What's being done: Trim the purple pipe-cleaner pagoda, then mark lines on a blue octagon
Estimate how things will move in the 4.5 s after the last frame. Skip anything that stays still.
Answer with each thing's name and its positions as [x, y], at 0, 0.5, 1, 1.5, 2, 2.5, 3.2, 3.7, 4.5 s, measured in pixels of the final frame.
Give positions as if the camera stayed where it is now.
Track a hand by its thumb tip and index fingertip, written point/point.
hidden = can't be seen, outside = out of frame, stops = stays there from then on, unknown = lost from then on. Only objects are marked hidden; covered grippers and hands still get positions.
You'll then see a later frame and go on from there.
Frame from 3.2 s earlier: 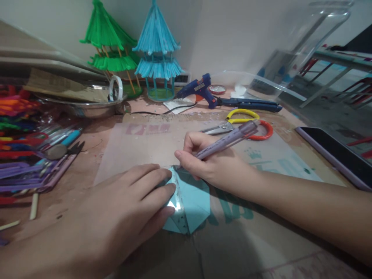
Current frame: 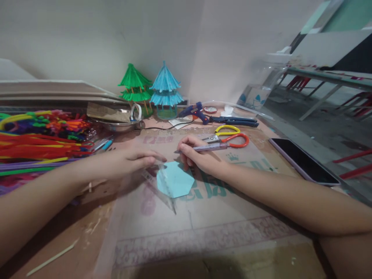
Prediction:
clear plastic triangle ruler: [162, 183] [169, 183] [177, 184] [173, 179] [168, 184] [170, 183] [172, 182] [171, 181] [174, 182]
left hand: [158, 160]/[163, 164] [173, 186]/[175, 165] [161, 177]/[174, 175] [171, 186]/[176, 190] [170, 204]/[177, 177] [175, 198]/[173, 170] [175, 192]/[171, 170] [166, 181]/[168, 183] [170, 180]/[172, 179]

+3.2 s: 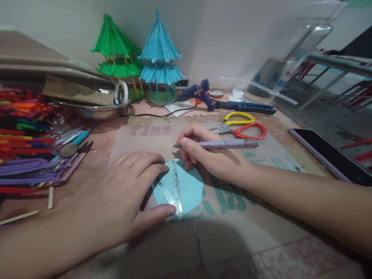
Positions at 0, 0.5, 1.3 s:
left hand: [173, 206]/[167, 172] [161, 190]/[163, 192] [166, 189]/[169, 186]

